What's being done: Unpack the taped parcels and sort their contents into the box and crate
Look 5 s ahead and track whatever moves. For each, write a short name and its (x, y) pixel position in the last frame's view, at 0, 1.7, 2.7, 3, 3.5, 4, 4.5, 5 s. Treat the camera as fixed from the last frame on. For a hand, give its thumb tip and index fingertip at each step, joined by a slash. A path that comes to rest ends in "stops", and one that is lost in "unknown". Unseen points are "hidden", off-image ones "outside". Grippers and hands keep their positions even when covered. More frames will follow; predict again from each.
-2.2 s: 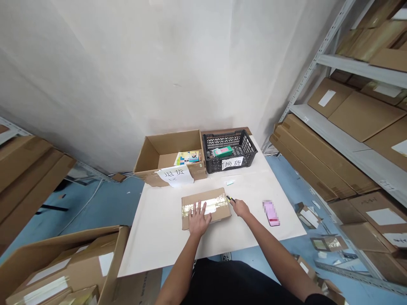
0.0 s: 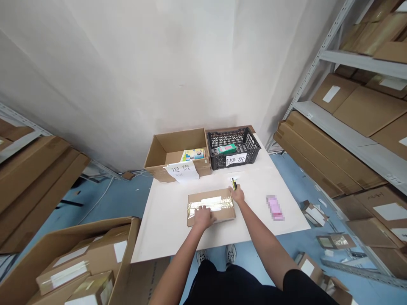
flat cardboard parcel with white label: (211, 207) (225, 207) (188, 207) (186, 207) (185, 209) (188, 206) (188, 205) (185, 204)
black and yellow utility knife: (235, 186) (242, 201) (191, 209) (190, 209) (182, 192) (205, 215) (213, 204) (214, 215)
left hand: (215, 219)/(211, 209) (221, 218)/(219, 209) (178, 221)/(173, 216) (176, 210)/(172, 200) (182, 212)/(178, 200) (182, 210)/(178, 199) (184, 214)/(177, 205) (189, 215)/(189, 201)
right hand: (231, 188)/(235, 189) (239, 192)/(239, 197) (189, 200)/(190, 202) (185, 200)/(188, 205) (179, 195)/(184, 194) (200, 217)/(202, 213) (204, 207)/(211, 207) (212, 205)/(212, 214)

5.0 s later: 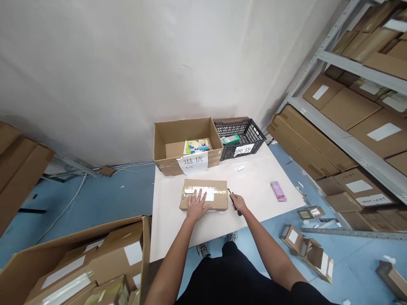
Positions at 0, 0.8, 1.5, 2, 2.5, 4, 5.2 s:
flat cardboard parcel with white label: (204, 195) (208, 196) (210, 197) (217, 199) (208, 199) (211, 198) (221, 201)
black and yellow utility knife: (234, 202) (237, 207) (231, 179) (236, 202) (234, 181) hidden (250, 193)
right hand: (231, 193)/(231, 201) (233, 200)/(234, 209) (223, 180)/(230, 181) (227, 204)/(234, 202) (232, 178)/(233, 182) unknown

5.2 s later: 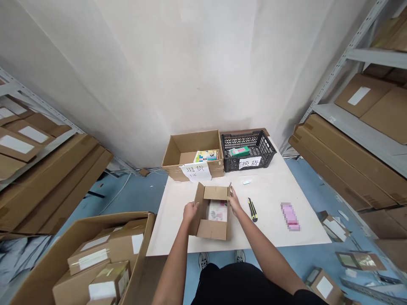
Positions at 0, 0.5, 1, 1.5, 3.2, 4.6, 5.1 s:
flat cardboard parcel with white label: (213, 213) (202, 211) (190, 213) (191, 212) (181, 208) (160, 213) (160, 213)
small book with colorful cover: (218, 212) (218, 212) (218, 212) (218, 212) (199, 209) (223, 204) (222, 206)
clear plastic wrap: (217, 213) (217, 213) (217, 213) (217, 213) (196, 216) (213, 218) (245, 207)
left hand: (199, 203)/(198, 209) (190, 214)/(193, 205) (183, 235)/(184, 228) (182, 229)/(190, 234) (176, 238)/(177, 238) (196, 235)/(202, 230) (210, 214)/(211, 209)
right hand: (226, 198)/(232, 185) (216, 205)/(218, 198) (202, 202)/(205, 195) (201, 200)/(195, 191) (183, 212)/(185, 207) (218, 224)/(215, 211) (238, 225)/(238, 211)

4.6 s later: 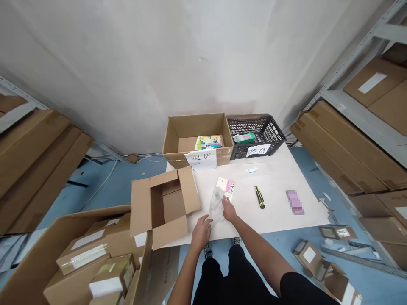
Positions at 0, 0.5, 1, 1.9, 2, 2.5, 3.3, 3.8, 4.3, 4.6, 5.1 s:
small book with colorful cover: (224, 191) (224, 192) (225, 192) (239, 162) (237, 162) (233, 162) (219, 147) (211, 142) stops
clear plastic wrap: (217, 206) (250, 194) (237, 202) (237, 202) (237, 202) (237, 202) (237, 202) (237, 202) (237, 202) (241, 205) (242, 203)
left hand: (207, 226)/(213, 220) (217, 203)/(216, 198) unknown
right hand: (226, 212)/(221, 199) (246, 212)/(245, 199) (238, 210)/(233, 199) (269, 180)/(264, 173) (264, 183)/(259, 175) (269, 174)/(261, 164) (231, 149)/(231, 143) (230, 140)/(231, 136) (247, 199)/(244, 196) (248, 213)/(246, 207) (243, 205)/(242, 202)

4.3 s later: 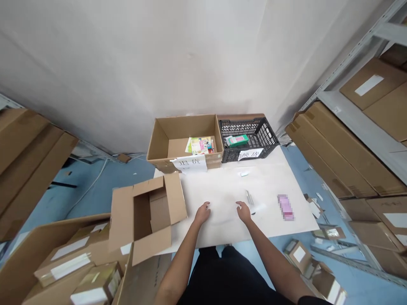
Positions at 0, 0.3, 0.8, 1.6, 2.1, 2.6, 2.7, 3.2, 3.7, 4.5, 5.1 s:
flat cardboard parcel with white label: (150, 214) (150, 214) (150, 214) (169, 217) (229, 203) (386, 275) outside hidden hidden hidden hidden
clear plastic wrap: (232, 208) (232, 211) (232, 211) (166, 222) (227, 202) (382, 272) outside hidden hidden hidden hidden
left hand: (209, 210)/(211, 203) (222, 226)/(218, 216) (216, 227)/(217, 218) (163, 255)/(165, 251) (218, 241)/(221, 239) (358, 286)/(359, 286) outside (378, 299)/(399, 300) (287, 240)/(294, 227) outside (106, 259)/(96, 253)
right hand: (237, 207)/(235, 203) (239, 220)/(237, 214) (232, 215)/(231, 211) (169, 237)/(164, 223) (241, 241)/(242, 239) outside outside outside (302, 236)/(304, 222) outside (123, 244)/(111, 239)

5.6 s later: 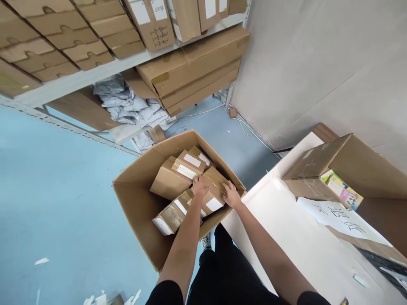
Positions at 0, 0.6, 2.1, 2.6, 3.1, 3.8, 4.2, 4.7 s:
black and yellow utility knife: outside outside outside outside outside outside outside (330, 299)
small taped parcel with white labels: (184, 202) (184, 202) (173, 220) (175, 224) (240, 229) (305, 261) (299, 253) (300, 255)
left hand: (209, 188)/(201, 175) (192, 208)/(187, 195) unknown
right hand: (225, 196)/(223, 184) (198, 204)/(192, 192) (183, 219)/(175, 209) (179, 240)/(169, 234) (250, 262)/(243, 247) (307, 300)/(306, 276) outside/(349, 302) (326, 302)/(327, 298)

